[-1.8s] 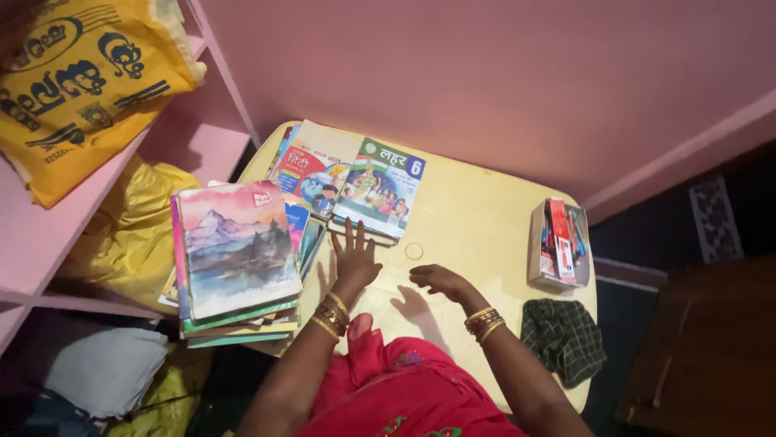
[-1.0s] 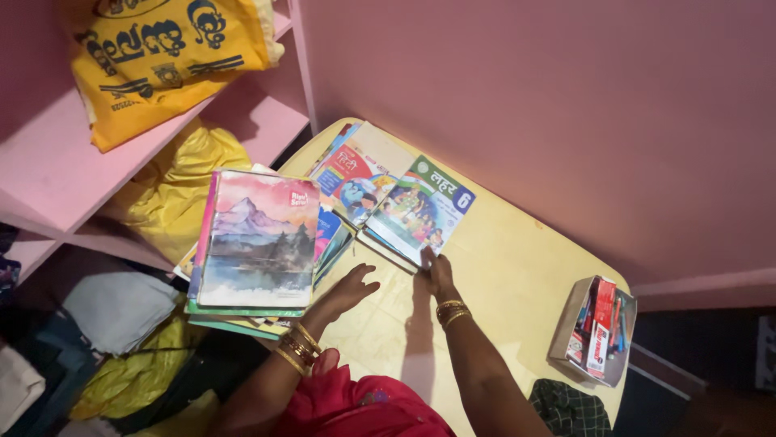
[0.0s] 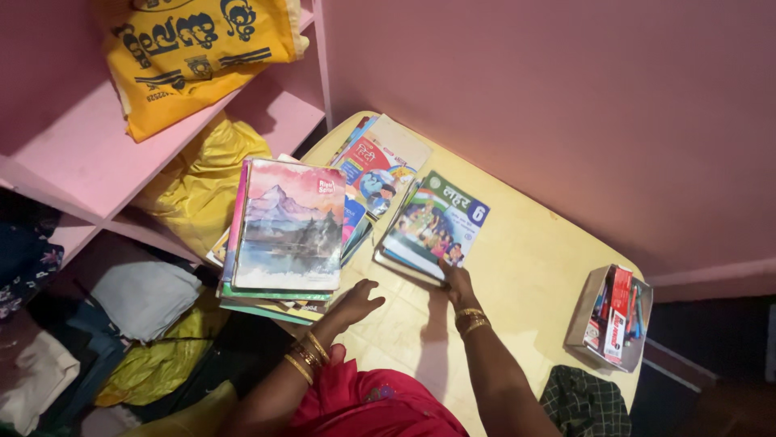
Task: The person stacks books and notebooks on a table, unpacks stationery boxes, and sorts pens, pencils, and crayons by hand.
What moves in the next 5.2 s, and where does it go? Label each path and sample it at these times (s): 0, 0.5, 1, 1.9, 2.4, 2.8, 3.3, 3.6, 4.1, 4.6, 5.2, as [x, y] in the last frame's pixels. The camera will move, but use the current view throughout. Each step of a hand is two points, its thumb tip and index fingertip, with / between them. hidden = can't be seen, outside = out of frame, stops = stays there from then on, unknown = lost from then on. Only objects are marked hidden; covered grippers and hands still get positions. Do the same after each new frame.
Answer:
stack of books with green Lahar 6 cover: [434, 227] [396, 287] [378, 292] [360, 285] [360, 285] [360, 285] [360, 285] [360, 285] [360, 285] [325, 269] hidden
stack of books with red and cream Hindi cover: [380, 165] [380, 165] [380, 165] [357, 156] [352, 149] [345, 141] [352, 133] [383, 171] [367, 269] [358, 269] [339, 275]
left hand: [382, 301]/[374, 286] [365, 312]/[350, 281] [350, 324]/[353, 288] [333, 322]/[350, 286] [327, 322]/[343, 283] [319, 309]/[339, 273] [320, 303]/[334, 275] [324, 301]/[331, 275] [331, 321]/[314, 279] [320, 315]/[319, 287] [316, 317]/[320, 304]
right hand: [438, 255]/[438, 262] [401, 324]/[400, 318] [402, 283]/[424, 268] [364, 183]/[362, 187] [369, 169]/[361, 173] [362, 162]/[357, 166] [372, 153]/[373, 150] [417, 180]/[416, 180] [391, 304]/[392, 295] [396, 260]/[387, 265] [378, 279]/[384, 266]

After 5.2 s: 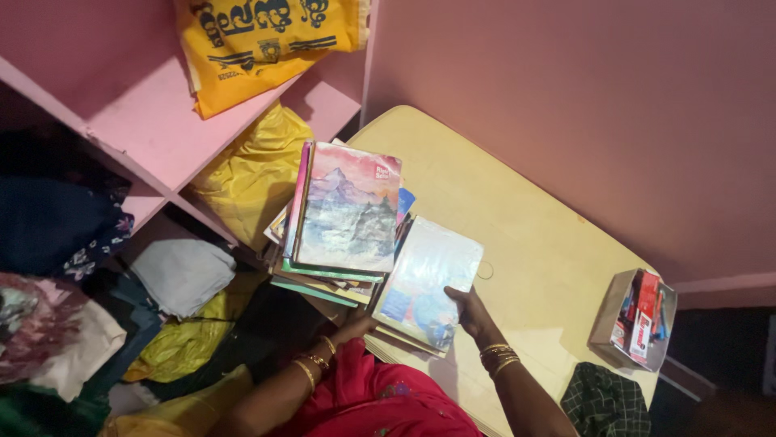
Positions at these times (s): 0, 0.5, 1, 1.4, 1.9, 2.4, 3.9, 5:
stack of books with red and cream Hindi cover: [427, 285] [431, 297] [442, 299] [456, 304] stops
open cardboard stationery box: [634, 320] [634, 320] [634, 320] [634, 320] [655, 331] [645, 323] [515, 307] [557, 337]
red and white Nataraj pencil carton: [644, 316] [644, 316] [644, 316] [644, 316] [644, 316] [644, 316] [512, 296] [512, 288]
left hand: [379, 321]/[380, 308] [370, 319]/[374, 315] [368, 329]/[376, 329] [436, 353]/[436, 350] [483, 352]/[479, 356] [488, 314]/[489, 315] [486, 307]/[488, 292] [497, 284]/[497, 267]
right hand: [447, 289]/[449, 276] [448, 289]/[438, 288] [448, 297]/[438, 298] [484, 323]/[478, 321] [617, 332]/[661, 334] [592, 322]/[650, 315] [476, 321]/[498, 309] [514, 326]/[502, 318]

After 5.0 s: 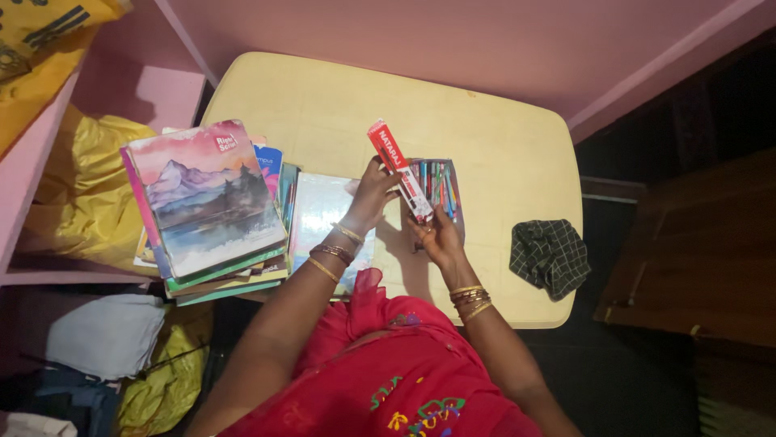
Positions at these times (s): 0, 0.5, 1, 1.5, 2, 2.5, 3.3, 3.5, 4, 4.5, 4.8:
red and white Nataraj pencil carton: [400, 171] [434, 181] [403, 143] [407, 104] [394, 153] [374, 177] [362, 182] [365, 183] [375, 197] [385, 203] [381, 202]
bunch of red pencils: hidden hidden [451, 207] [476, 185] [515, 199] [485, 204] [467, 194] [467, 202] [469, 193] [489, 192] [498, 192]
single red pencil: hidden hidden hidden hidden hidden hidden [433, 250] [433, 250] [433, 250] [462, 212] [470, 211]
left hand: [400, 174]/[396, 156] [435, 183]/[437, 160] [395, 139]/[388, 124] [391, 97]/[385, 81] [372, 143]/[373, 137] [359, 169]/[363, 164] [354, 175]/[357, 170] [357, 177]/[360, 171] [368, 189]/[367, 179] [377, 192]/[381, 186] [382, 203]/[383, 189]
right hand: [441, 205]/[428, 202] [449, 205]/[433, 203] [448, 201]/[436, 201] [459, 204]/[456, 214] [496, 215]/[492, 223] [476, 230]/[480, 228] [456, 210]/[455, 207] [477, 216]/[478, 217] [440, 242]/[468, 218] [465, 228]/[468, 206] [466, 231]/[466, 217]

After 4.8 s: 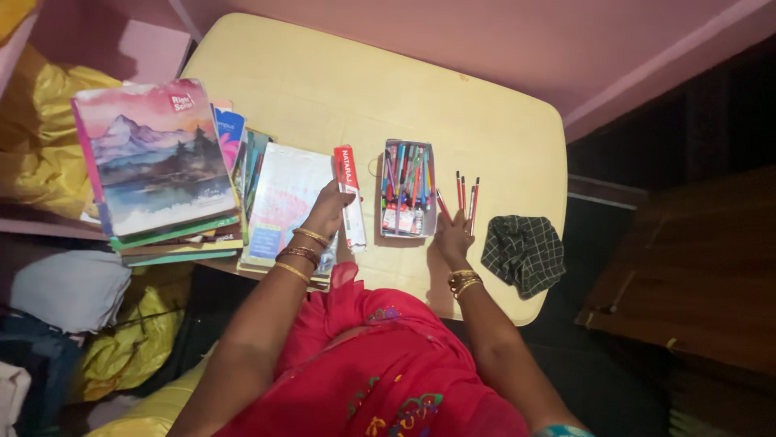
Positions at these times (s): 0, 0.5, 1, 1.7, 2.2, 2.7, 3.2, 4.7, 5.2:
red and white Nataraj pencil carton: [349, 198] [322, 195] [257, 198] stops
bunch of red pencils: [467, 202] [424, 193] stops
single red pencil: [444, 210] [455, 223] [455, 223] hidden hidden hidden hidden hidden hidden
bunch of assorted pens: hidden hidden hidden [389, 171] [376, 172] [365, 181] [361, 181] [372, 180] [412, 175]
left hand: [353, 197]/[355, 182] [317, 194]/[315, 181] [343, 189]/[338, 167] [374, 204]/[381, 187] [377, 199]/[368, 180] [364, 202]/[346, 173] [363, 201]/[362, 185] [379, 207]/[364, 176] [414, 211]/[400, 173]
right hand: [438, 230]/[439, 215] [384, 203]/[386, 186] [427, 193]/[434, 180] [401, 186]/[411, 171] [374, 181]/[384, 170] [358, 167]/[364, 165] [353, 164]/[367, 161] [364, 179]/[365, 168] [411, 179]/[407, 176]

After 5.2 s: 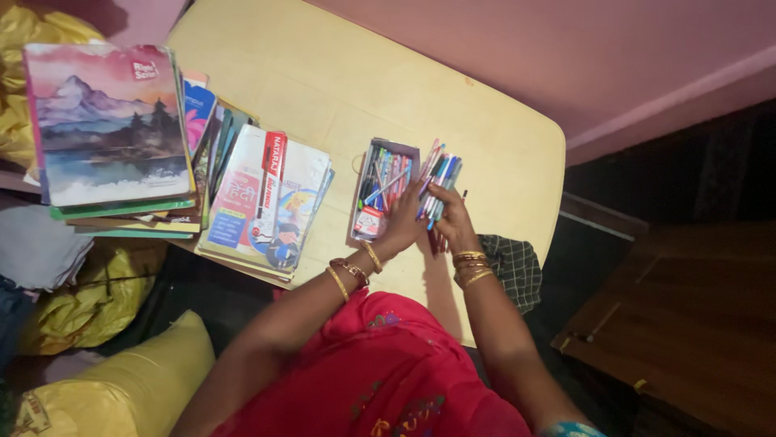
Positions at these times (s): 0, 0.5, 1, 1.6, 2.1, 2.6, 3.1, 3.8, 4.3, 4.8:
open cardboard stationery box: [384, 191] [384, 191] [378, 182] [359, 175] stops
bunch of assorted pens: [436, 185] [445, 224] [419, 213] [416, 209] [412, 211] [377, 214] stops
grey-green pencil: hidden hidden [428, 189] [437, 180] [437, 174] [426, 168] [413, 165] [410, 159] [414, 163] hidden
small red and white box: [369, 223] [369, 223] [369, 223] [369, 223] [369, 223] [369, 223] [369, 223] [369, 223] [369, 223] [359, 206]
left hand: [428, 219]/[420, 179] [443, 246]/[439, 211] [406, 234]/[399, 201] [405, 243]/[396, 212] [403, 241]/[392, 211] [390, 239]/[390, 223] [352, 217]/[361, 210] [348, 229]/[360, 219] [351, 227]/[352, 218] [377, 178]/[379, 171]
right hand: [431, 187]/[426, 182] [431, 219]/[435, 206] [406, 211]/[411, 198] [414, 218]/[422, 203] [430, 198]/[437, 180] [421, 187]/[428, 184] [408, 186]/[412, 180] [400, 179]/[406, 178] [414, 170]/[415, 168] [392, 202]/[389, 195]

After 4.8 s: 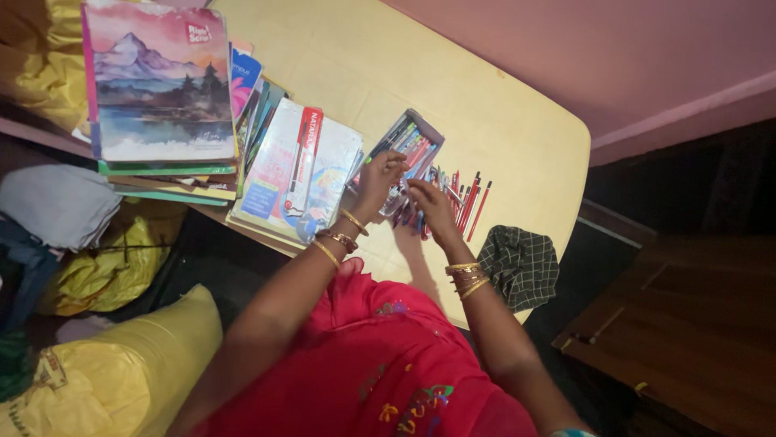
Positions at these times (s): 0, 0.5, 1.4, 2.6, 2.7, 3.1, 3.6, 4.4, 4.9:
small red and white box: [373, 184] [383, 185] [390, 197] [513, 231] [515, 225] [510, 210] [521, 207] stops
small blue crayon pack: hidden hidden hidden [393, 212] [391, 210] [391, 208] [391, 206] [426, 199] [506, 206]
left hand: [402, 166]/[405, 159] [383, 203]/[378, 185] [390, 200]/[387, 180] [384, 209]/[384, 207] [381, 209]/[381, 207] [380, 206]/[381, 191] [384, 204]/[386, 186] [416, 194]/[420, 181] [401, 192]/[395, 197]
right hand: [415, 191]/[413, 184] [437, 210]/[443, 203] [391, 212]/[395, 195] [509, 231]/[509, 231] [509, 227]/[509, 228] [489, 216]/[489, 216] [493, 220]/[495, 212] [442, 201]/[436, 196] [506, 222]/[507, 220]

